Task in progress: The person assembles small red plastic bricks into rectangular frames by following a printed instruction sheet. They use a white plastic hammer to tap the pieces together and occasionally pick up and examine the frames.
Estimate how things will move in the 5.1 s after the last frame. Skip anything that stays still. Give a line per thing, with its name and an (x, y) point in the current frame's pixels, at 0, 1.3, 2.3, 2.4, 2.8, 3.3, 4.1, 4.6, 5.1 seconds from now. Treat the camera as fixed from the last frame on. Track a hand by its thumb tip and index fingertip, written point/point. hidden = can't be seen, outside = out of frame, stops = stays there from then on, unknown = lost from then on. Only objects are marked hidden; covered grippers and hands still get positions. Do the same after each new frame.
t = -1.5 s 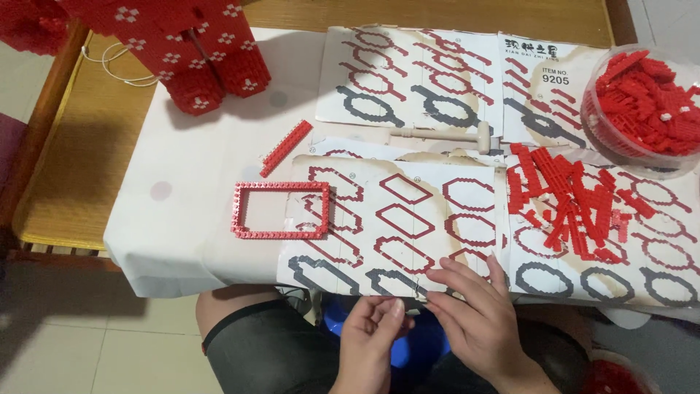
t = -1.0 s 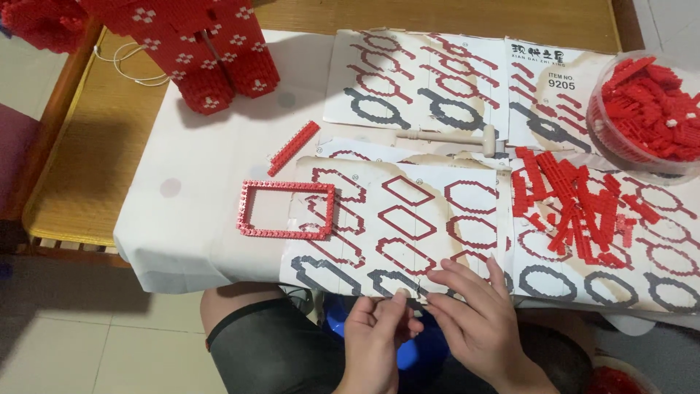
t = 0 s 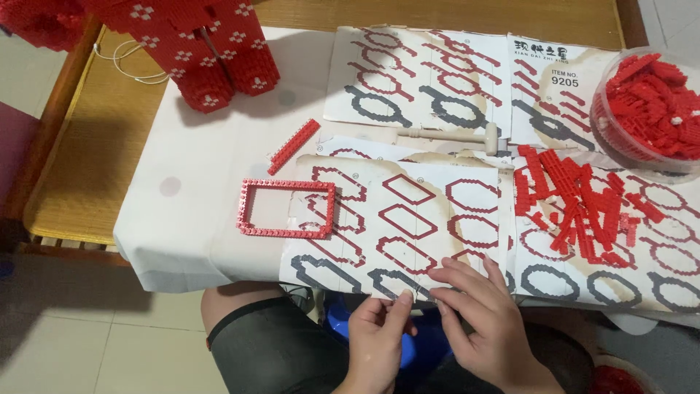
stained instruction sheet with diamond and oval diagrams: (395, 228) (389, 208) (385, 192) (386, 189) (387, 184) (385, 185) (391, 176) (385, 205) (383, 207)
left hand: (407, 295)/(404, 312) (404, 304)/(410, 297) (354, 270)/(340, 249) (351, 267)/(335, 247) (345, 256)/(336, 249) (319, 240)/(316, 236) (290, 216)/(294, 221) (312, 243)/(311, 244) (330, 278)/(320, 248)
right hand: (443, 302)/(432, 298) (417, 259)/(401, 238) (421, 220)/(401, 209) (418, 215)/(401, 206) (460, 234)/(458, 211) (461, 289)/(469, 260) (514, 293)/(492, 275) (461, 301)/(503, 294) (439, 288)/(452, 258)

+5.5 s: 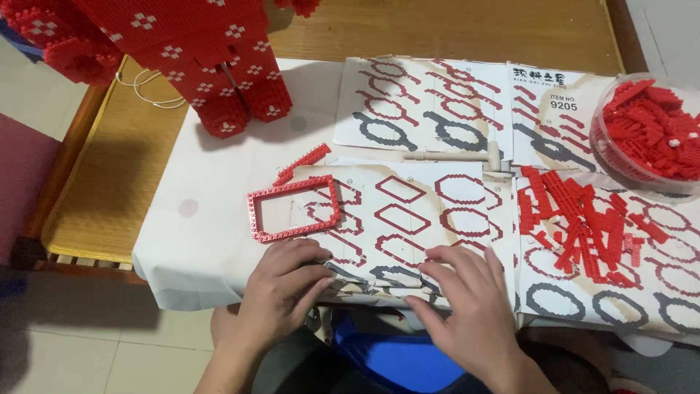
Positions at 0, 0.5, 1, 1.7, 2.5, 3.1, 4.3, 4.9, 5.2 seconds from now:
stained instruction sheet with diamond and oval diagrams: (392, 225) (389, 226) (390, 228) (397, 240) (392, 242) stops
left hand: (330, 279)/(329, 276) (330, 277)/(329, 276) (351, 297)/(345, 286) (390, 313)/(387, 327) (398, 310)/(393, 322) (410, 313)/(406, 324) (415, 321)/(411, 327) (403, 312)/(398, 330) (400, 311)/(394, 327)
right hand: (409, 298)/(419, 271) (387, 270)/(393, 277) (401, 280)/(401, 284) (429, 295)/(417, 287) (431, 295)/(411, 272) (430, 297)/(410, 270) (427, 301)/(404, 293) stops

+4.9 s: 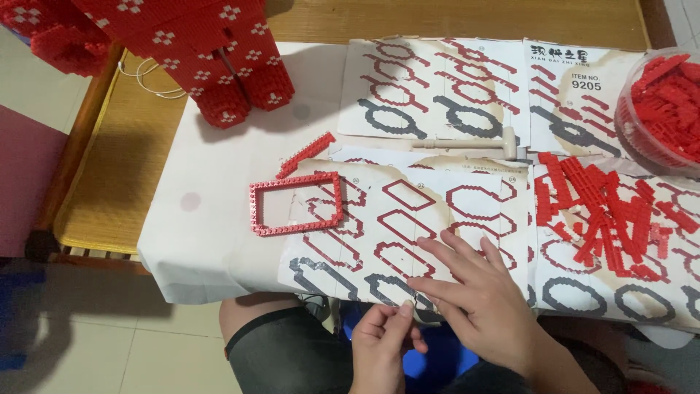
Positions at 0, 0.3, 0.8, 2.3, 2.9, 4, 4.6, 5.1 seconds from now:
left hand: (409, 305)/(404, 323) (405, 304)/(399, 320) (421, 310)/(424, 319) (411, 307)/(406, 324) (414, 305)/(415, 323) (428, 309)/(425, 320) (411, 303)/(413, 319) (413, 304)/(421, 325)

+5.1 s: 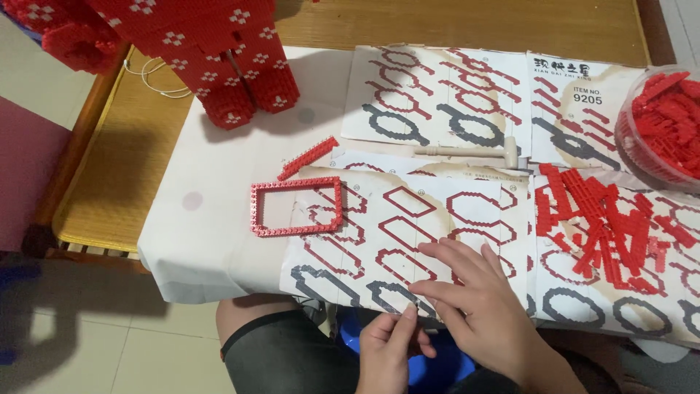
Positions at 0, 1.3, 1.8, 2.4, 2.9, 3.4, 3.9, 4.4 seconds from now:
stained instruction sheet with diamond and oval diagrams: (396, 241) (396, 230) (400, 220) stops
left hand: (412, 309)/(419, 331) (423, 305)/(431, 325) (414, 319)/(397, 277) (417, 328)/(384, 272) (419, 323)/(380, 265) (409, 319)/(371, 259) (431, 337)/(414, 283) (418, 328)/(402, 280)
right hand: (437, 294)/(411, 294) (425, 289)/(410, 281) (423, 273)/(412, 265) (432, 293)/(418, 283) (433, 297)/(419, 283) (433, 299)/(418, 284) (435, 302)/(432, 276) (438, 283)/(435, 286)

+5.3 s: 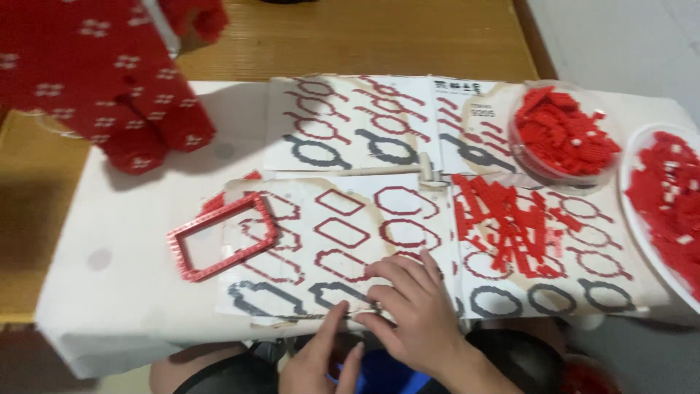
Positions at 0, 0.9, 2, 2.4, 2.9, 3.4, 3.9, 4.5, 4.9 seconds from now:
red rectangular brick frame: (222, 236) (223, 230) (288, 231) (245, 225) (223, 235) stops
left hand: (360, 348)/(343, 304) (255, 264)/(242, 249) (288, 261)/(282, 249) (259, 254)/(250, 243) (247, 264)/(221, 236) (251, 265)/(220, 219) (247, 262)/(215, 217) (247, 261)/(211, 219) (243, 259)/(208, 220)
right hand: (355, 312)/(371, 301) (477, 260)/(483, 244) (485, 246)/(485, 242) (481, 249)/(482, 247) (418, 291)/(421, 274) (378, 303)/(380, 305) (354, 324)/(353, 306) (363, 324)/(353, 301) (364, 331)/(355, 313)

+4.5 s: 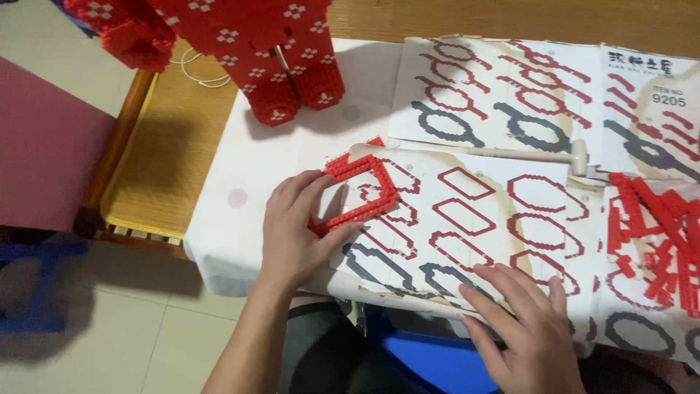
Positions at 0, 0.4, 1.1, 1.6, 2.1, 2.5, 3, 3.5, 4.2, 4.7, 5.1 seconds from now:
red rectangular brick frame: (349, 196) (349, 194) (349, 194) (350, 198) (350, 198) (350, 197) (354, 208) stops
left hand: (360, 224)/(333, 178) (358, 222)/(330, 178) (358, 222)/(331, 178) (361, 228)/(335, 180) (359, 227)/(335, 181) (359, 225)/(336, 180) (367, 240)/(347, 190) (368, 239)/(351, 188) (400, 276)/(401, 250) (431, 293)/(423, 289) (431, 283)/(425, 282)
right hand: (465, 315)/(460, 290) (463, 322)/(457, 302) (464, 312)/(465, 294) (468, 291)/(468, 281) (469, 289)/(470, 288) (477, 286)/(469, 287) (471, 310)/(476, 280) (481, 309)/(489, 307) (570, 335)/(563, 347) (545, 331)/(545, 331) (470, 304)/(486, 301)

